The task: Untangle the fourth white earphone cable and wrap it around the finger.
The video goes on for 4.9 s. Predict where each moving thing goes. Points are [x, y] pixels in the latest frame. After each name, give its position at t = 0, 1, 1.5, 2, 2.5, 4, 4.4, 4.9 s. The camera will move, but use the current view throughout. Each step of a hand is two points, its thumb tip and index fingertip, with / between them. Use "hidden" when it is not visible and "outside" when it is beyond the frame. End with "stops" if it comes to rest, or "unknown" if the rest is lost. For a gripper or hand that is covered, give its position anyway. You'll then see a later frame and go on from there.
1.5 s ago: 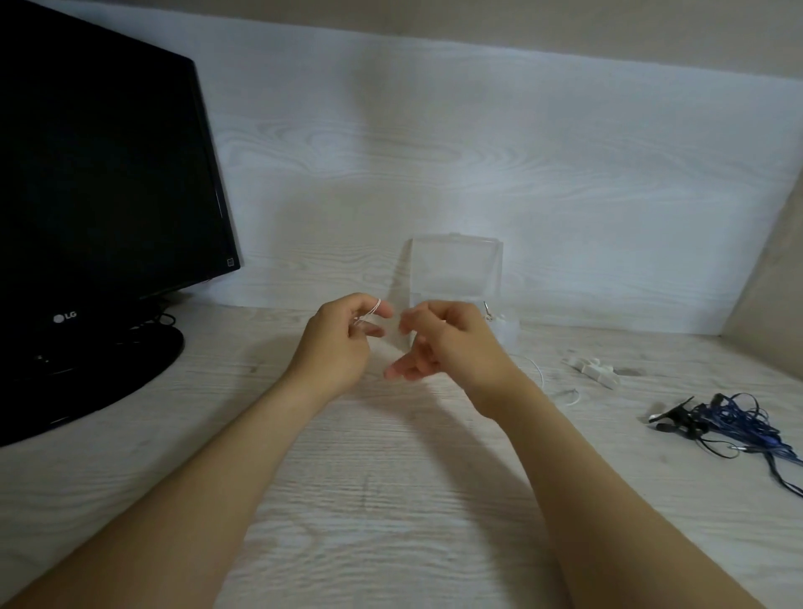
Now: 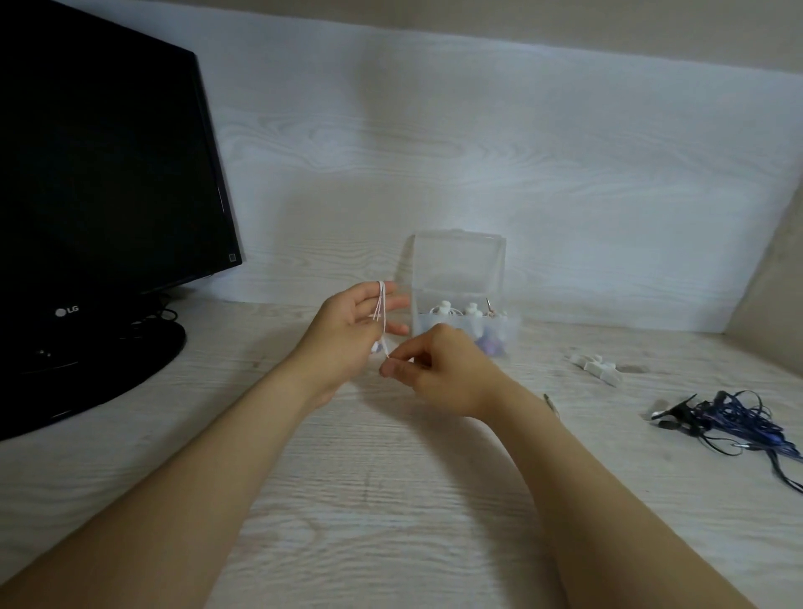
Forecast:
white earphones: [380, 314] [396, 323] [380, 320] [396, 339] [385, 312] [379, 307] [398, 350] [390, 323]
left hand: [374, 329]/[391, 286] [394, 338]/[422, 314] [364, 333]/[396, 297] [379, 351]/[419, 344] [372, 335]/[407, 294] [367, 346]/[387, 277] [394, 343]/[428, 349] [395, 299]/[414, 304]
right hand: [389, 363]/[390, 379] [447, 306]/[447, 327] [383, 366]/[404, 394] [429, 305]/[428, 318] [389, 350]/[396, 377] [382, 368]/[378, 382] [433, 298]/[437, 329] [448, 303]/[448, 335]

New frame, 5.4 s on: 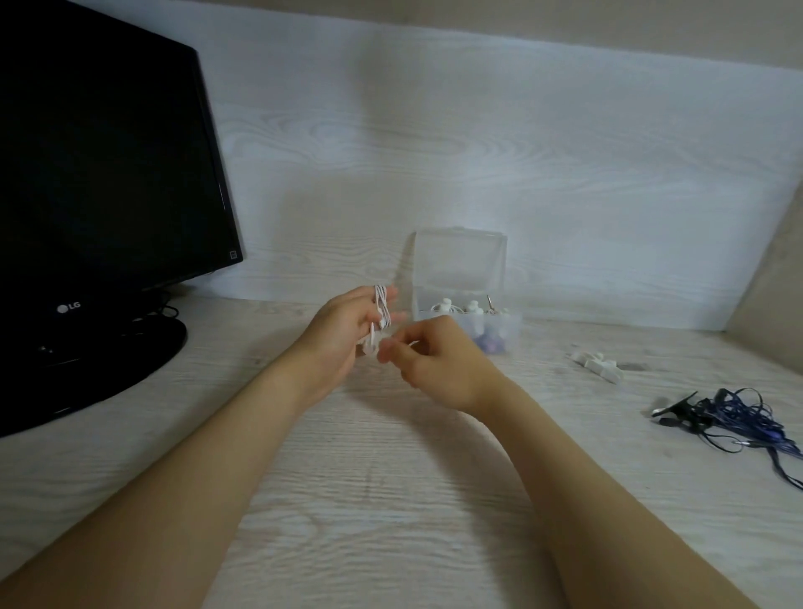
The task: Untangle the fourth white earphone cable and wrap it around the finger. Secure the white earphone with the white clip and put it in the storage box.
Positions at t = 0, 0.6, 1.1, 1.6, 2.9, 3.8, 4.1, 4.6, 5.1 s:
white earphones: [381, 315] [395, 337] [387, 319] [386, 356] [406, 345] [458, 366] [454, 365] [424, 346] [403, 335]
white clip: [598, 365] [598, 365] [598, 365] [598, 365] [598, 365] hidden hidden [478, 324] [451, 304]
left hand: [382, 316]/[401, 293] [398, 316]/[424, 335] [377, 316]/[409, 299] [396, 330]/[424, 346] [403, 310]/[424, 330] [453, 345]/[462, 358] [448, 341]/[461, 357] [413, 325]/[428, 335] [394, 310]/[409, 324]
right hand: [385, 344]/[388, 368] [427, 300]/[426, 320] [393, 355]/[420, 380] [400, 330]/[404, 328] [422, 316]/[430, 339] [549, 365]/[569, 356] [542, 369]/[553, 352] [466, 327]/[470, 318] [446, 304]/[446, 300]

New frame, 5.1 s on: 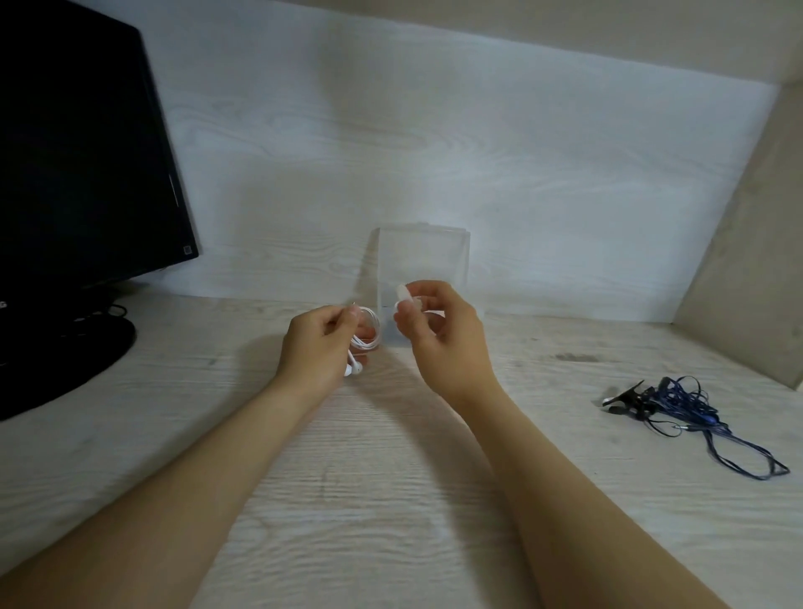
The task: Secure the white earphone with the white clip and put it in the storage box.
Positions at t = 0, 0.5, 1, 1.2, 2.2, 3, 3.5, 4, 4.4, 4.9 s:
white earphones: [364, 331] [370, 337] [364, 336] [364, 337] [370, 356] [352, 344] [370, 342] [387, 336] stops
white clip: [406, 300] [414, 315] [392, 320] [398, 321] [393, 334] [364, 315] [375, 324] [379, 318] stops
left hand: [354, 306]/[370, 321] [362, 314]/[377, 328] [355, 312]/[370, 324] [355, 313]/[370, 323] [380, 316]/[389, 319] [362, 299]/[352, 307] [362, 314]/[382, 318] [384, 315]/[400, 309] [383, 316]/[397, 309] [384, 311]/[393, 301]
right hand: [406, 300]/[406, 296] [424, 307]/[416, 317] [400, 333]/[386, 311] [385, 334]/[389, 307] [387, 343]/[377, 324] [370, 330]/[367, 318] [374, 335]/[369, 311] [378, 331]/[381, 299] [375, 326]/[397, 301] [374, 323]/[400, 302]

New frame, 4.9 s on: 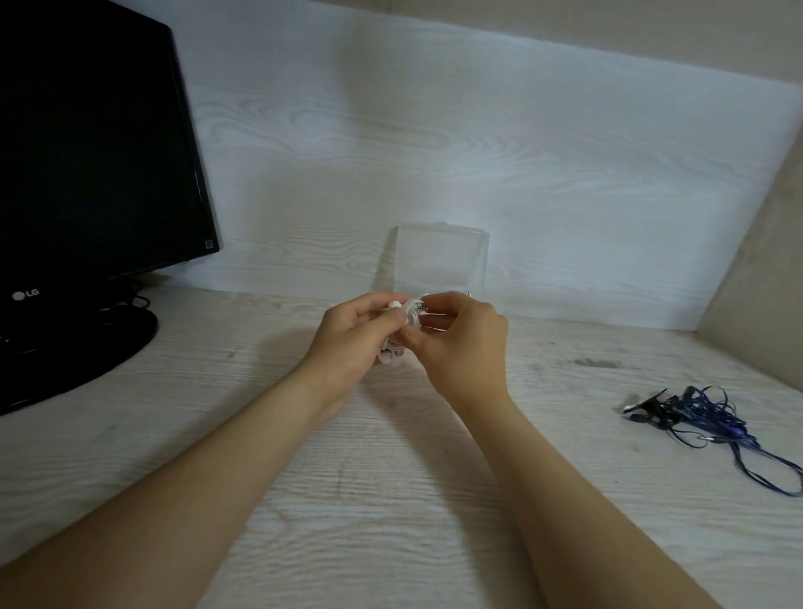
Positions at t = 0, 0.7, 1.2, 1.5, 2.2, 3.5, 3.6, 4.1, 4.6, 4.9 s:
white earphones: [400, 331] [391, 332] [380, 344] [373, 333] [382, 336] [390, 329] [394, 329] [441, 268] hidden hidden
white clip: [399, 310] [385, 310] [382, 308] [367, 300] [371, 312] [398, 320] [406, 323] [448, 269] hidden hidden
left hand: [402, 309]/[412, 299] [396, 314]/[395, 305] [396, 307]/[408, 315] [379, 298]/[385, 303] [391, 306]/[387, 307] [398, 335]/[398, 310] [400, 335]/[405, 314] [439, 275]/[436, 261] [424, 293]/[414, 273] [422, 290]/[411, 283]
right hand: [393, 321]/[418, 301] [419, 322]/[415, 329] [397, 325]/[391, 330] [388, 327]/[408, 336] [399, 322]/[399, 315] [415, 323]/[399, 319] [432, 322]/[419, 310] [487, 330]/[480, 317] [483, 327]/[472, 327] [481, 329]/[471, 331]

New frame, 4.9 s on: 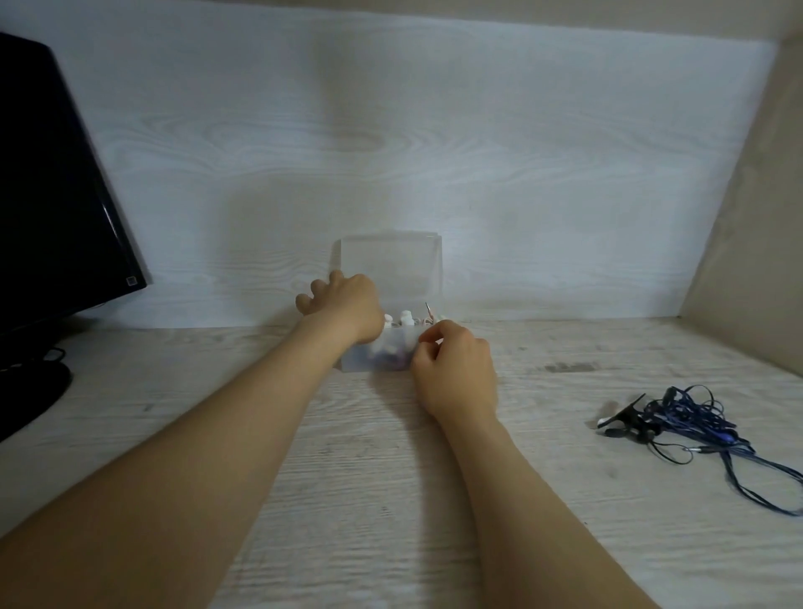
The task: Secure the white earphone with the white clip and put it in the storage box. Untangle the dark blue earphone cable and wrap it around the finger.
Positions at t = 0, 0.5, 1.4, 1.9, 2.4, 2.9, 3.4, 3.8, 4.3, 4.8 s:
dark blue earphones: [693, 419] [693, 419] [730, 440] [545, 406] [438, 372] [428, 368] [387, 388] [381, 389] [374, 394] [380, 379]
black clip: [624, 418] [624, 418] [626, 414] [485, 414] [396, 401] [332, 380] [272, 395] stops
left hand: [368, 308]/[359, 300] [378, 319]/[389, 308] [448, 429]/[470, 433] [464, 420]/[477, 373] [415, 409]/[416, 387] [329, 384]/[334, 382] [377, 338]/[390, 347] [364, 333]/[378, 340] [369, 328]/[379, 337] [350, 331]/[354, 352]
right hand: [432, 346]/[423, 348] [439, 341]/[427, 352] [638, 437]/[659, 411] [497, 418]/[505, 405] [453, 364]/[439, 356] [443, 323]/[435, 330] [401, 359]/[399, 322] [407, 350]/[401, 344] [392, 360]/[388, 376] [405, 357]/[397, 367]

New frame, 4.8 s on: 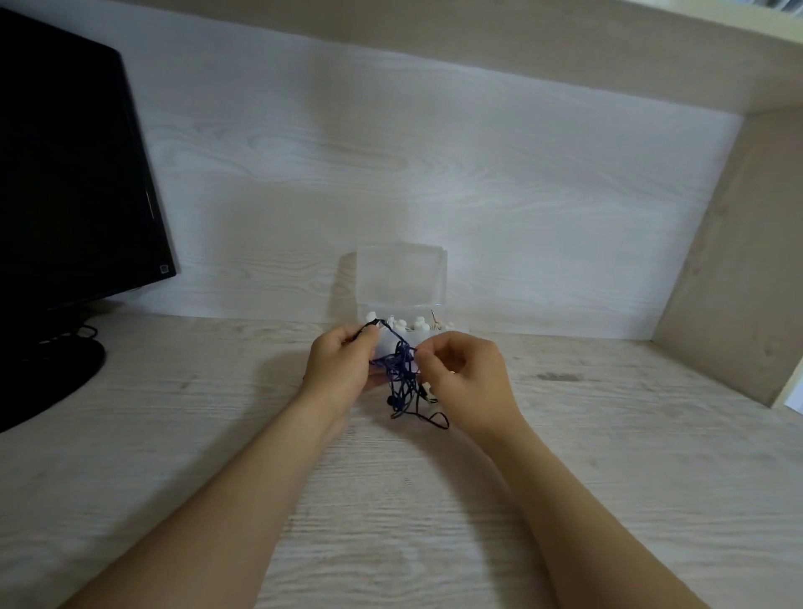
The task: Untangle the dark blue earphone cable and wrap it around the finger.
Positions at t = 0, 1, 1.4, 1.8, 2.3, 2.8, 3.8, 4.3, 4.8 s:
dark blue earphones: [403, 372] [425, 384] [423, 385] [423, 385] [402, 388] [404, 384] [400, 388] [398, 387] [410, 386]
left hand: [375, 329]/[379, 347] [406, 339]/[418, 360] [411, 350]/[429, 351] [420, 354]/[431, 361] [412, 355]/[415, 371] [410, 335]/[425, 350] [377, 338]/[394, 345] [375, 328]/[393, 338] [391, 371]/[413, 347]
right hand: [425, 354]/[418, 362] [434, 346]/[422, 355] [435, 344]/[426, 348] [429, 348]/[417, 360] [422, 358]/[402, 350] [429, 348]/[415, 344] [435, 382]/[424, 372] [416, 372]/[410, 384] [426, 355]/[420, 358]

